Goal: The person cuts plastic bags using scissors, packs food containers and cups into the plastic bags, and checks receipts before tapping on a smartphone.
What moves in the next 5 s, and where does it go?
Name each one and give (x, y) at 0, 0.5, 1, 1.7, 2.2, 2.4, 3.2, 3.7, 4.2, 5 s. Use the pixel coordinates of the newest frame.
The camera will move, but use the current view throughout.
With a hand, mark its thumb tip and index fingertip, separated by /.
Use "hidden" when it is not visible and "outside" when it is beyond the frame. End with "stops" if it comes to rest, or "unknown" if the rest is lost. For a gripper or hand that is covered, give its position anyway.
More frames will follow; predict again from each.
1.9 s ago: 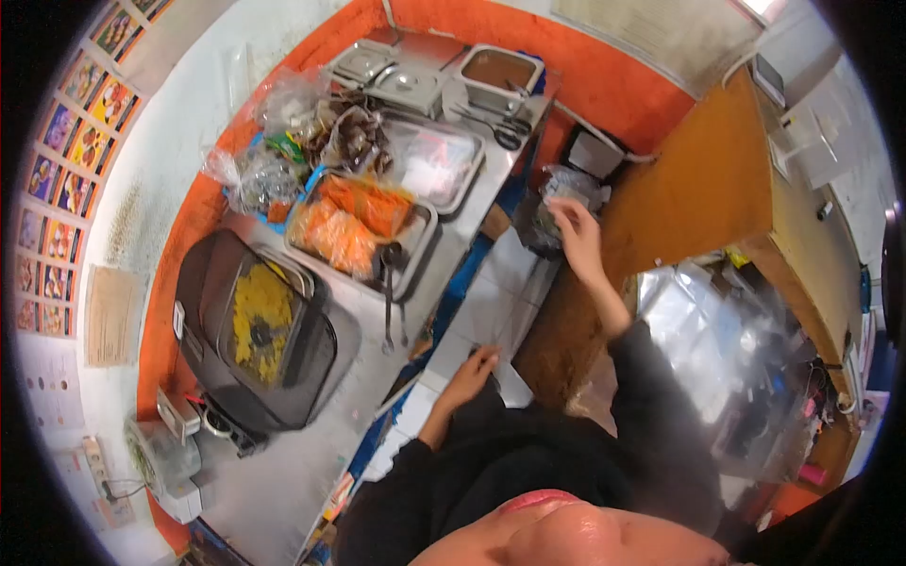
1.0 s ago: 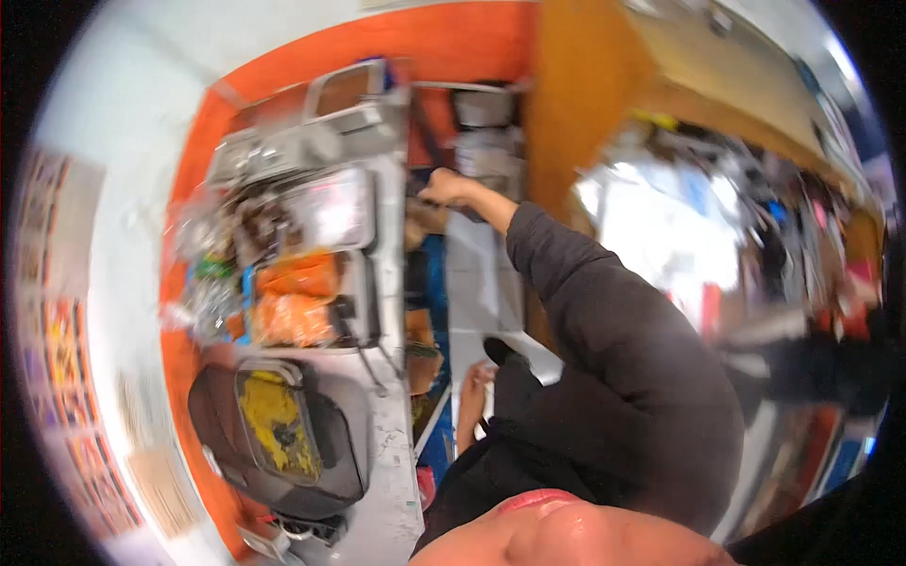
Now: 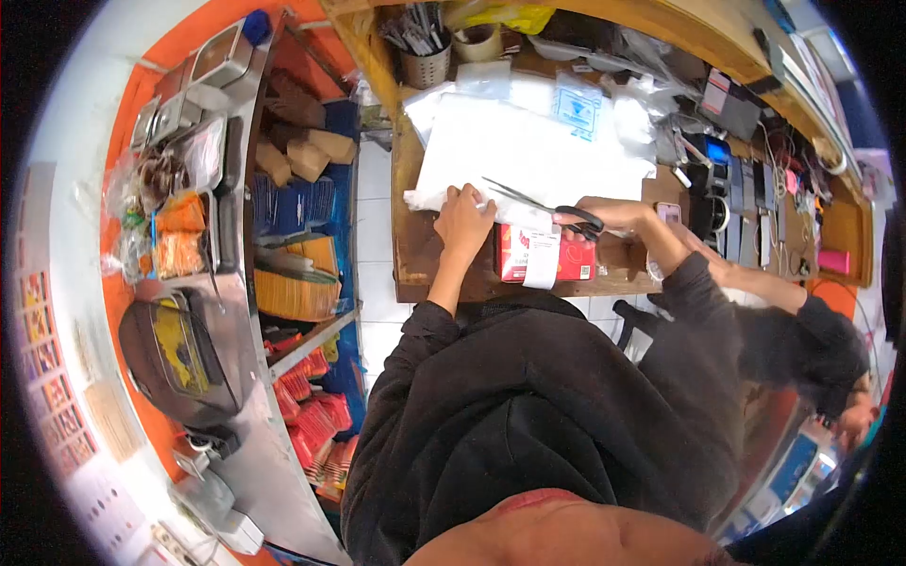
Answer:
black-handled scissors: (552, 211) (548, 181) (544, 189) (480, 227) (462, 242) (442, 240) (423, 225) (400, 206) (393, 209) (479, 270)
large stack of white plastic bags: (488, 158) (479, 156) (462, 157) (432, 175) (434, 174) (432, 174) (426, 180) (427, 172) (425, 169) (422, 182)
left hand: (491, 205)/(476, 201) (485, 204)/(478, 202) (490, 200)/(459, 198) (427, 214)/(402, 205) (412, 210)/(402, 209) (408, 211)/(402, 215) (407, 216)/(393, 219) (384, 190)/(376, 196) (380, 196)/(375, 199) (449, 248)/(421, 237)
right hand: (554, 215)/(578, 239) (555, 181)/(584, 201) (558, 199)/(582, 221) (482, 261)/(486, 247) (475, 263)/(492, 272) (462, 254)/(482, 275) (442, 241)/(458, 259) (423, 217)/(447, 233) (411, 222)/(434, 236) (499, 282)/(517, 301)

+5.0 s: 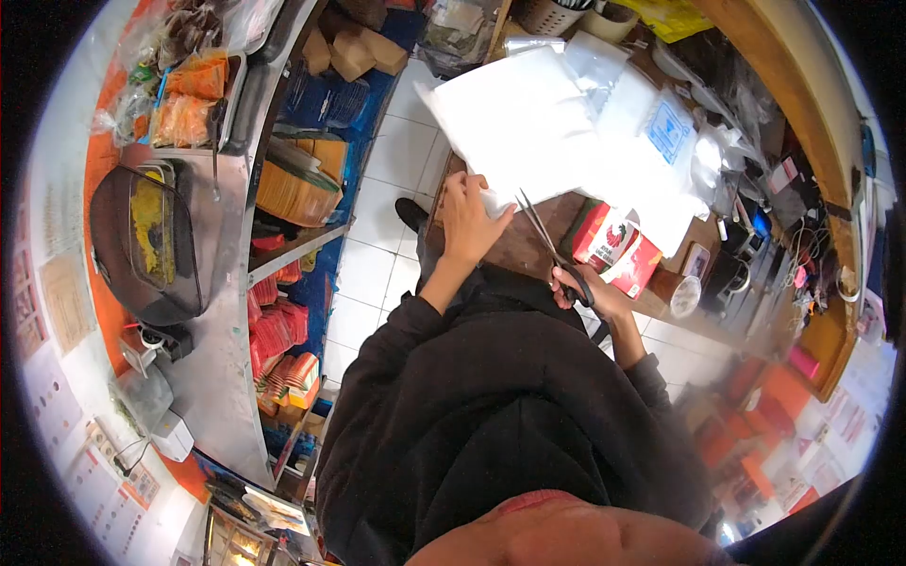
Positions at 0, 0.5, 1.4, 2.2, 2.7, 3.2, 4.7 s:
black-handled scissors: (553, 252) (542, 250) (399, 55) (478, 66) (550, 253) (526, 273) (493, 245)
large stack of white plastic bags: (510, 130) (513, 134) (506, 136) (474, 110) (517, 132) (521, 135) (512, 134)
clear plastic wrapper strip: hidden hidden hidden hidden (452, 152) (456, 166) (424, 164)
left hand: (510, 210)/(487, 187) (498, 218)/(493, 215) (473, 229)/(470, 200) (465, 181)/(480, 166) (469, 202)/(453, 188) (461, 199)/(458, 191) (422, 166)/(398, 160)
right hand: (556, 267)/(559, 290) (544, 264)/(549, 285) (422, 87)/(433, 61) (463, 89)/(482, 95) (550, 273)/(555, 291) (528, 286)/(533, 304) (491, 261)/(499, 279)

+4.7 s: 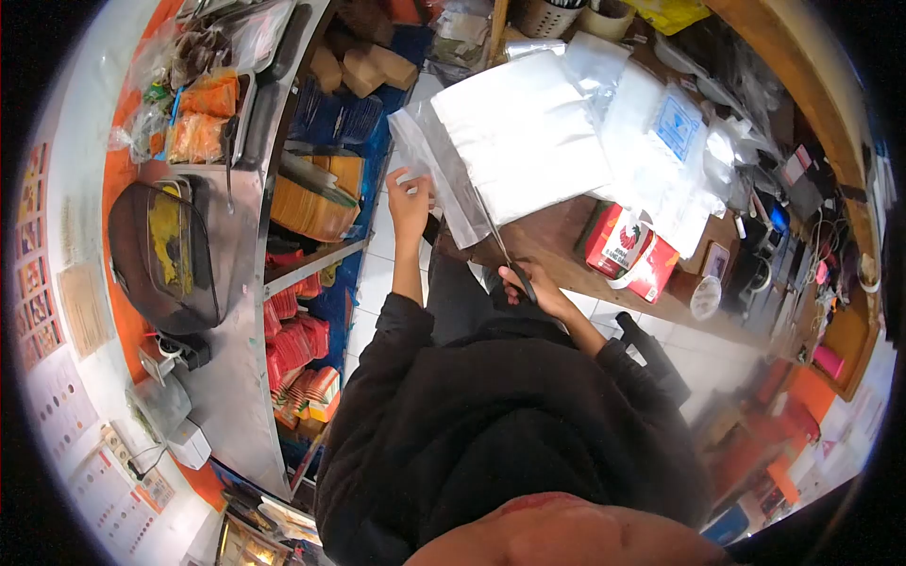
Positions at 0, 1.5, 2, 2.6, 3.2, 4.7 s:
black-handled scissors: (504, 252) (492, 243) (485, 233) (475, 225) (454, 206) (439, 199)
large stack of white plastic bags: (518, 139) (516, 143) (505, 142) (497, 140) (481, 131) (475, 129)
clear plastic wrapper strip: (432, 173) (432, 178) (428, 180) (427, 181) (417, 170) (413, 162)
left hand: (430, 175)/(407, 170) (472, 227)/(470, 222) (468, 235)/(466, 228) (450, 189)/(446, 189) (442, 187)/(445, 184) (424, 175)/(430, 173)
right hand: (501, 267)/(511, 286) (490, 252)/(494, 275) (474, 237)/(487, 263) (467, 230)/(481, 257) (442, 218)/(462, 243) (427, 206)/(448, 235)

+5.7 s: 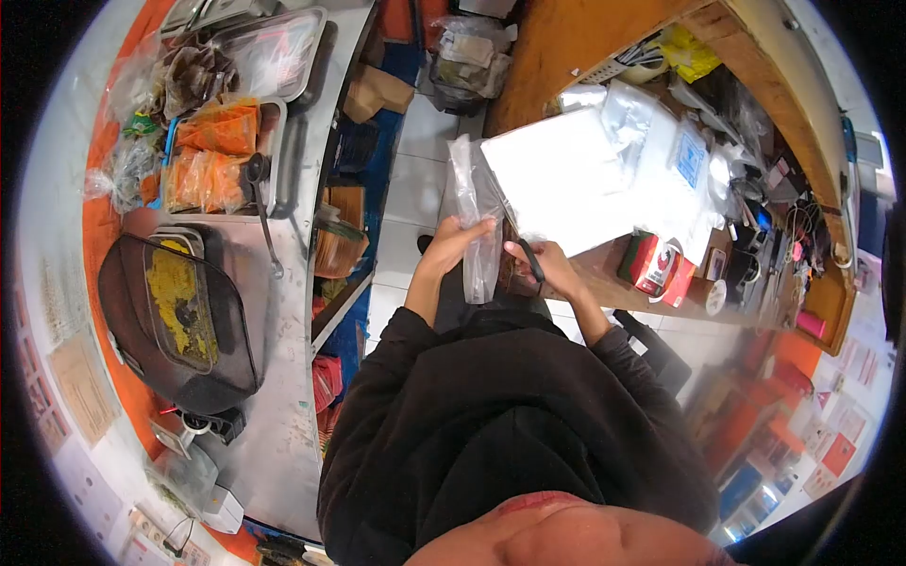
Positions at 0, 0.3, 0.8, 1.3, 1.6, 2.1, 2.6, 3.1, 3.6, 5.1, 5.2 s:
black-handled scissors: (517, 236) (511, 218) (498, 205) (490, 197) (484, 191) (474, 182) (473, 208) (427, 51) hidden hidden hidden
large stack of white plastic bags: (559, 184) (555, 183) (545, 185) (544, 179) (540, 180) (534, 172) (528, 171) (528, 171) (528, 171) (703, 183) (699, 174)
clear plastic wrapper strip: (476, 219) (479, 221) (473, 222) (474, 225) (466, 224) (459, 231) (421, 223) hidden hidden hidden hidden
bag packet with blue label: (688, 157) (688, 157) (688, 157) (688, 157) (688, 157) (688, 157) (688, 157) (688, 157) (688, 157) (780, 229) (787, 242)
left hand: (491, 222)/(492, 223) (496, 228)/(498, 227) (481, 194)/(479, 196) (478, 196)/(479, 198) (471, 199)/(471, 203) (472, 211)/(472, 209) (410, 191)/(401, 205) (417, 83)/(410, 88) (371, 264)/(380, 257) (718, 177)/(695, 166) (709, 156)/(694, 155)
right hand: (509, 243)/(520, 266) (501, 221)/(510, 249) (490, 212)/(502, 241) (478, 208)/(494, 234) (474, 202)/(495, 229) (462, 194)/(484, 215) (479, 221)/(477, 244) (449, 84)/(467, 77) (312, 10)/(308, 2) (775, 250)/(775, 246) (782, 260)/(782, 255)

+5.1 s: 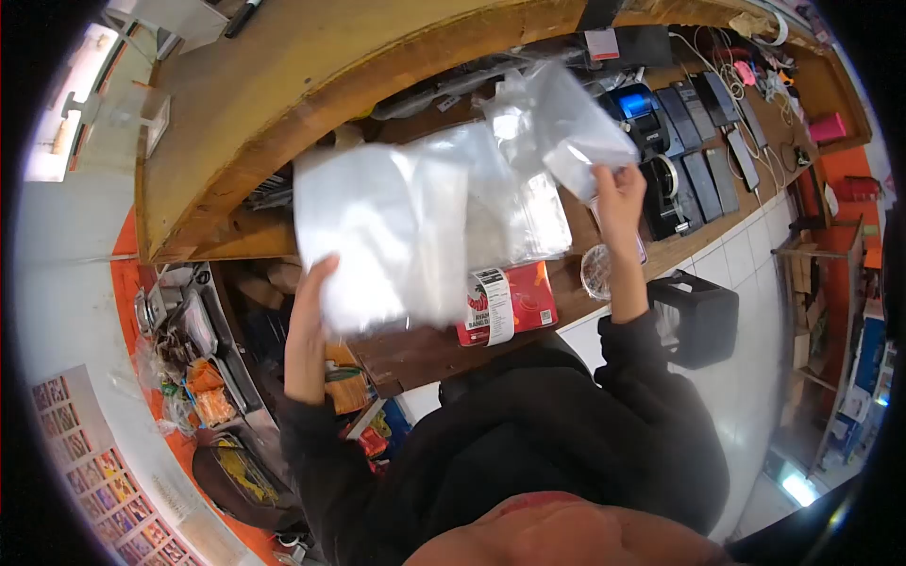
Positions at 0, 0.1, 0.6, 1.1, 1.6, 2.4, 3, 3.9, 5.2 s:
large stack of white plastic bags: (382, 238) (418, 200) (452, 219) (466, 208) stops
bag packet with blue label: (578, 130) (604, 134) (427, 140) (435, 143) stops
clear plastic cup: (597, 272) (597, 272) (597, 272) (597, 272) (600, 254) (603, 224) stops
single clear plastic bag: hidden hidden hidden (476, 207) (457, 208) (542, 308) (574, 370) (604, 461) (719, 471)
left hand: (333, 258)/(344, 247) (366, 206)/(380, 204) (415, 204)/(399, 199) (497, 294)/(499, 274) (592, 307)/(595, 277) (599, 248)/(613, 216) (554, 279)/(550, 243) (505, 473)/(511, 448) (695, 467)/(678, 478)
right hand: (595, 165)/(595, 158) (616, 168)/(616, 158) (471, 171)/(447, 147) (474, 197)/(470, 193) (443, 206)/(443, 202) (535, 316)/(544, 315) (586, 381)/(565, 374) (693, 440)/(690, 423) (744, 466)/(752, 464)

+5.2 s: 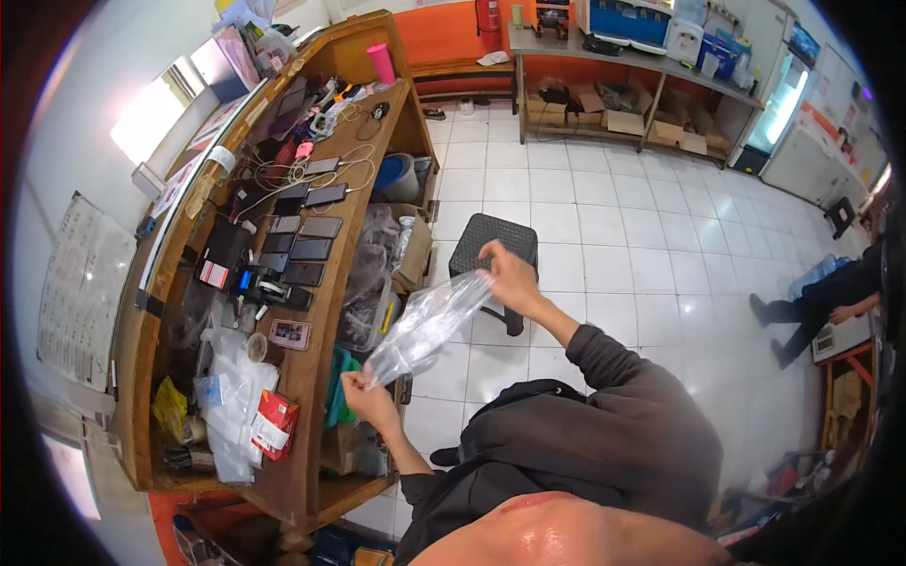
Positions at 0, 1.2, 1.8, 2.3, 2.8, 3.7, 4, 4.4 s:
single clear plastic bag: (428, 325) (426, 388) (449, 424) (460, 426) (398, 436) (276, 507) (257, 476) (238, 492)
left hand: (366, 364)/(367, 386) (387, 390)/(389, 399) (408, 457)/(398, 445) (431, 473)/(423, 460) (408, 503)/(408, 505) (256, 536)/(260, 525) (236, 523)/(237, 513) (232, 504)/(232, 504)
right hand: (481, 275)/(488, 258) (451, 392)/(421, 360) (446, 362)/(439, 365) (477, 376)/(468, 378) (436, 393)/(435, 387) (287, 454)/(298, 457) (262, 422)/(269, 421) (258, 499)/(240, 500)

